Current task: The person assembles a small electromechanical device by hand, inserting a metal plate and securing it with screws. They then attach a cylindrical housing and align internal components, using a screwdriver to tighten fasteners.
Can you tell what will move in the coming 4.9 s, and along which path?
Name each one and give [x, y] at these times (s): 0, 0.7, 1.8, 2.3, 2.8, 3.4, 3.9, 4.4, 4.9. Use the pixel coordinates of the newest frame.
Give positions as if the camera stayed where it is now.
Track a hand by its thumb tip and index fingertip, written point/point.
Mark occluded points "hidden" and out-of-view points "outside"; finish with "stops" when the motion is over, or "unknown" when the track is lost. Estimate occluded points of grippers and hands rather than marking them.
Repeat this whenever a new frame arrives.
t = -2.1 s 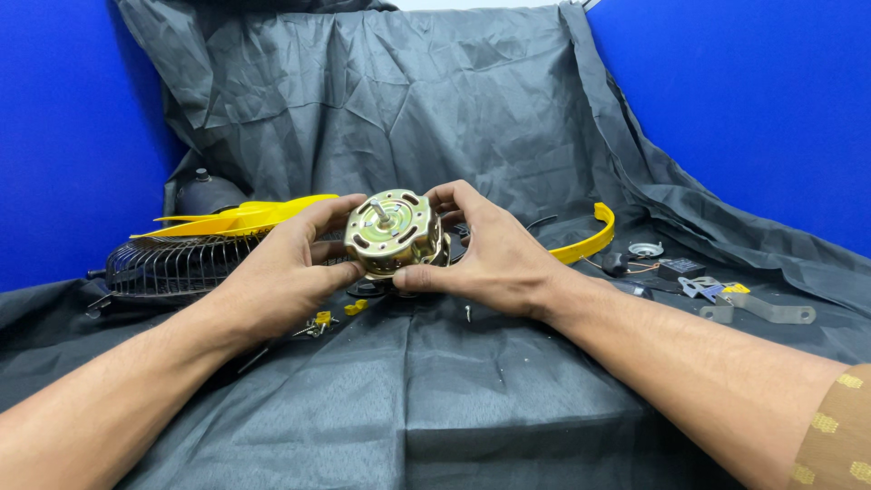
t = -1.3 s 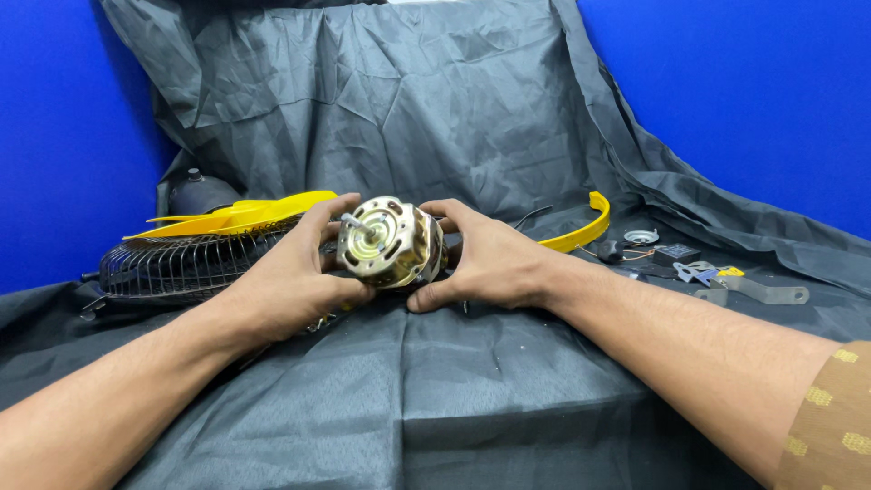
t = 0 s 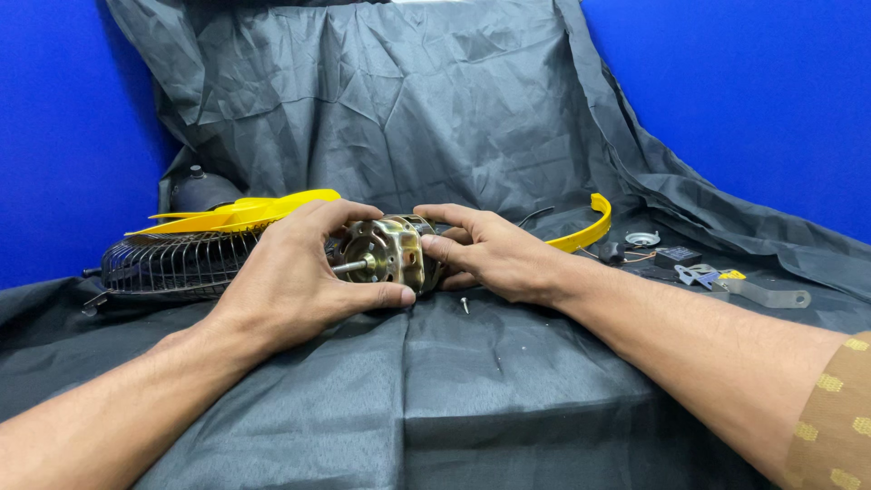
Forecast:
brass-cased electric fan motor: [391, 255] [391, 254] [413, 251] [413, 251] [403, 258] [405, 258] [402, 251] [399, 253] [394, 241]
left hand: [403, 300]/[375, 216] [413, 293]/[348, 220] [400, 319]/[394, 198] [385, 257]/[370, 210] [375, 260]/[370, 214] [382, 291]/[375, 214] [388, 305]/[379, 212] [382, 284]/[346, 199] [366, 221]/[383, 222]
right hand: [425, 242]/[412, 218] [418, 245]/[417, 220] [431, 218]/[420, 216] [425, 234]/[429, 214] [421, 281]/[421, 228] [420, 272]/[422, 222] [417, 302]/[416, 213] [424, 317]/[409, 209] [413, 307]/[404, 195]

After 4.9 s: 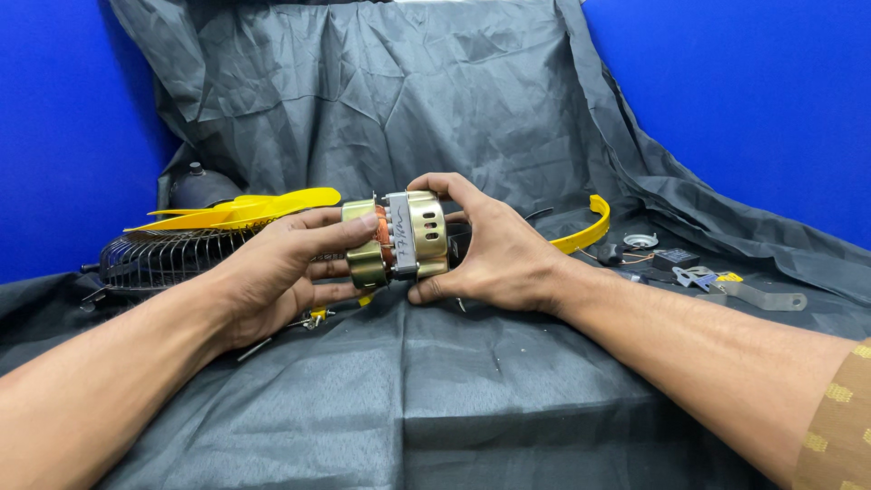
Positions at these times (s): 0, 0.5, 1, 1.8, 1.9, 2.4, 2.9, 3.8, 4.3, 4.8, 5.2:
left hand: [367, 218]/[383, 220] [367, 222]/[379, 210] [369, 287]/[371, 197] [380, 300]/[380, 219] [383, 305]/[379, 222] [369, 272]/[375, 212] [366, 286]/[368, 219] [380, 313]/[363, 201] [373, 292]/[368, 185] [365, 296]/[372, 193] [376, 307]/[359, 177]
right hand: [413, 304]/[405, 193] [414, 298]/[413, 191] [420, 292]/[419, 199] [414, 303]/[409, 219] [417, 301]/[413, 217] [408, 271]/[412, 210] [407, 271]/[410, 220] [396, 298]/[396, 184] [414, 301]/[401, 198] [410, 311]/[410, 208] [414, 312]/[413, 208]

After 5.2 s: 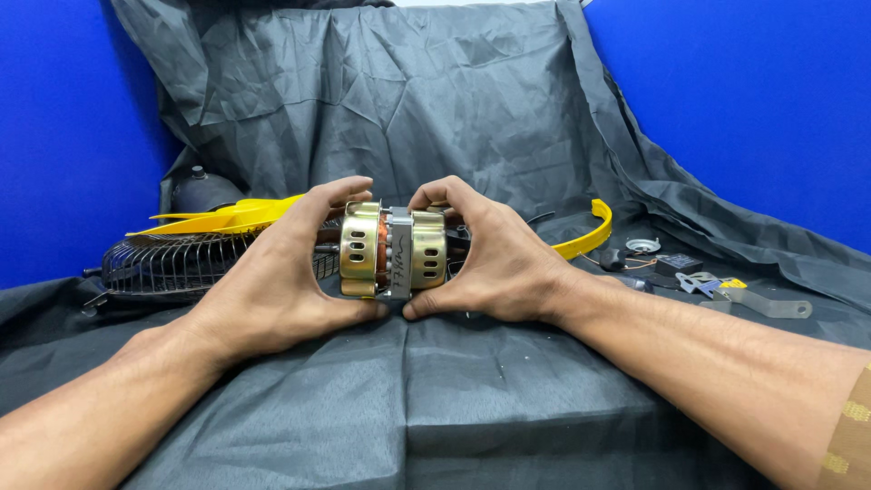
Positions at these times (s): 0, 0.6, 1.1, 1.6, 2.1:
left hand: [376, 311]/[360, 182] [361, 232]/[380, 225] [346, 240]/[365, 221] [362, 249]/[374, 230] [373, 274]/[375, 223]
right hand: [415, 316]/[414, 212] [409, 295]/[406, 205] [412, 290]/[409, 199] [406, 299]/[402, 209] [407, 308]/[397, 211]

